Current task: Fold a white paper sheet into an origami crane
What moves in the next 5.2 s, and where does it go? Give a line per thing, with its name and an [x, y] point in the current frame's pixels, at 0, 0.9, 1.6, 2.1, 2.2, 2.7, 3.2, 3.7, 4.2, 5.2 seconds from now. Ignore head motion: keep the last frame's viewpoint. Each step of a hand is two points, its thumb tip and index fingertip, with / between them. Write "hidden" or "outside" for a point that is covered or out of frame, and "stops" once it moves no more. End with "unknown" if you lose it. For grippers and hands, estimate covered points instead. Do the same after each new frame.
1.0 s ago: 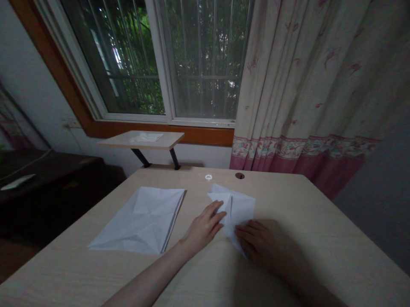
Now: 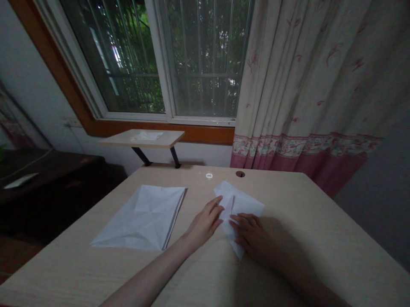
left hand: [219, 219]/[224, 211] [219, 219]/[219, 219] [223, 230]/[217, 225] [228, 241]/[219, 234] [229, 243]/[219, 236] [232, 252]/[220, 244] [235, 262]/[222, 249] [225, 227]/[218, 232] [219, 221]/[213, 224] [223, 224]/[226, 218]
right hand: [239, 236]/[230, 224] [239, 236]/[229, 225] [239, 234]/[229, 224] [239, 235]/[229, 225] [239, 235]/[229, 225] [240, 234]/[229, 225] [240, 234]/[229, 225] [241, 235]/[230, 226] [241, 234]/[230, 226] [245, 229]/[234, 221]

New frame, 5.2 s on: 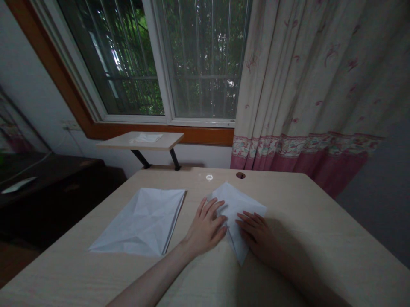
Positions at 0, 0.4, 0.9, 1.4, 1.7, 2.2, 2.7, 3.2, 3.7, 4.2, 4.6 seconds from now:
folded white origami paper: [234, 214] [232, 214] [231, 213] [229, 213] [230, 213] [231, 212] [231, 209] [233, 206] [234, 205] [235, 206] [233, 210]
left hand: [224, 227]/[227, 220] [225, 230]/[228, 221] [226, 231]/[233, 220] [222, 223]/[226, 217] [227, 233]/[225, 216] [230, 247]/[228, 223] [226, 229]/[227, 228] [221, 220]/[222, 221] [222, 222]/[226, 216] [223, 228]/[227, 219] [226, 232]/[229, 224]
right hand: [246, 232]/[235, 223] [246, 231]/[236, 220] [245, 230]/[237, 219] [249, 229]/[238, 222] [251, 230]/[238, 223] [245, 237]/[235, 228] [246, 235]/[238, 227] [251, 222]/[251, 211] [257, 218]/[261, 210] [257, 221]/[250, 219] [255, 221]/[248, 218]

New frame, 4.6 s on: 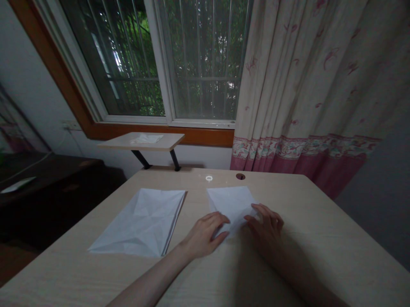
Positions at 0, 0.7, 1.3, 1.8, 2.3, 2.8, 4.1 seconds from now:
left hand: [226, 234]/[229, 225] [225, 236]/[232, 233] [226, 242]/[231, 225] [227, 237]/[236, 224] [228, 239]/[235, 227] stops
right hand: [255, 222]/[248, 219] [251, 227]/[243, 221] [249, 227]/[239, 222] [249, 230]/[238, 222] [251, 228]/[241, 221] [250, 223]/[250, 228] [248, 229]/[246, 232]

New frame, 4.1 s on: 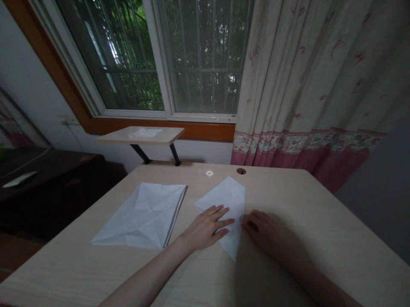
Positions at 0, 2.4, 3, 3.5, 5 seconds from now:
left hand: [228, 232]/[235, 222] [227, 231]/[234, 222] [227, 231]/[234, 222] [227, 231]/[234, 222] [231, 244]/[235, 234]
right hand: [248, 222]/[246, 225] [244, 236]/[245, 244] [250, 218]/[248, 225] [251, 220]/[249, 227] [255, 229]/[244, 223]

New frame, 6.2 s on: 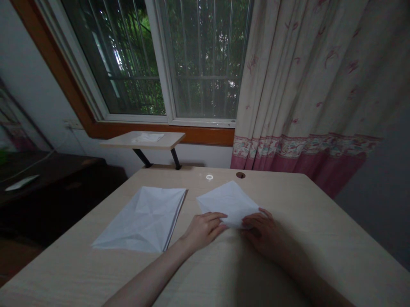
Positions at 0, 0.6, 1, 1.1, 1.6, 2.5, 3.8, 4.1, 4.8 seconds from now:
folded white origami paper: [229, 206] [229, 205] [229, 205] [229, 205] [229, 205] [233, 210] [240, 216] stops
left hand: [226, 227]/[224, 229] [220, 225]/[230, 216] [227, 235]/[238, 230] [227, 235]/[239, 227] [229, 232]/[238, 222] [225, 226]/[230, 215] [223, 228]/[226, 223] [223, 229]/[227, 223] [221, 224]/[224, 219]
right hand: [248, 230]/[244, 226] [249, 223]/[245, 225] [251, 222]/[245, 218] [251, 221]/[246, 215] [251, 223]/[244, 216] [247, 227]/[244, 231] [241, 237]/[231, 228] stops

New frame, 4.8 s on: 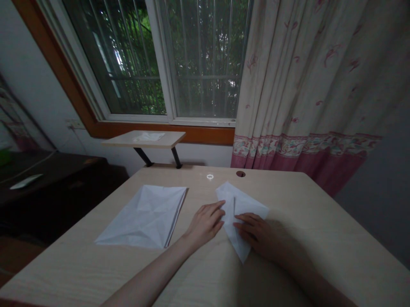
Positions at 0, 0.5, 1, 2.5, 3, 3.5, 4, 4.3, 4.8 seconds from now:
left hand: [221, 221]/[224, 216] [218, 219]/[222, 213] [221, 224]/[221, 215] [230, 252]/[219, 240] [233, 263]/[220, 247] [236, 266]/[220, 246] [230, 231]/[225, 232] [225, 226]/[228, 228] [224, 226]/[229, 225]

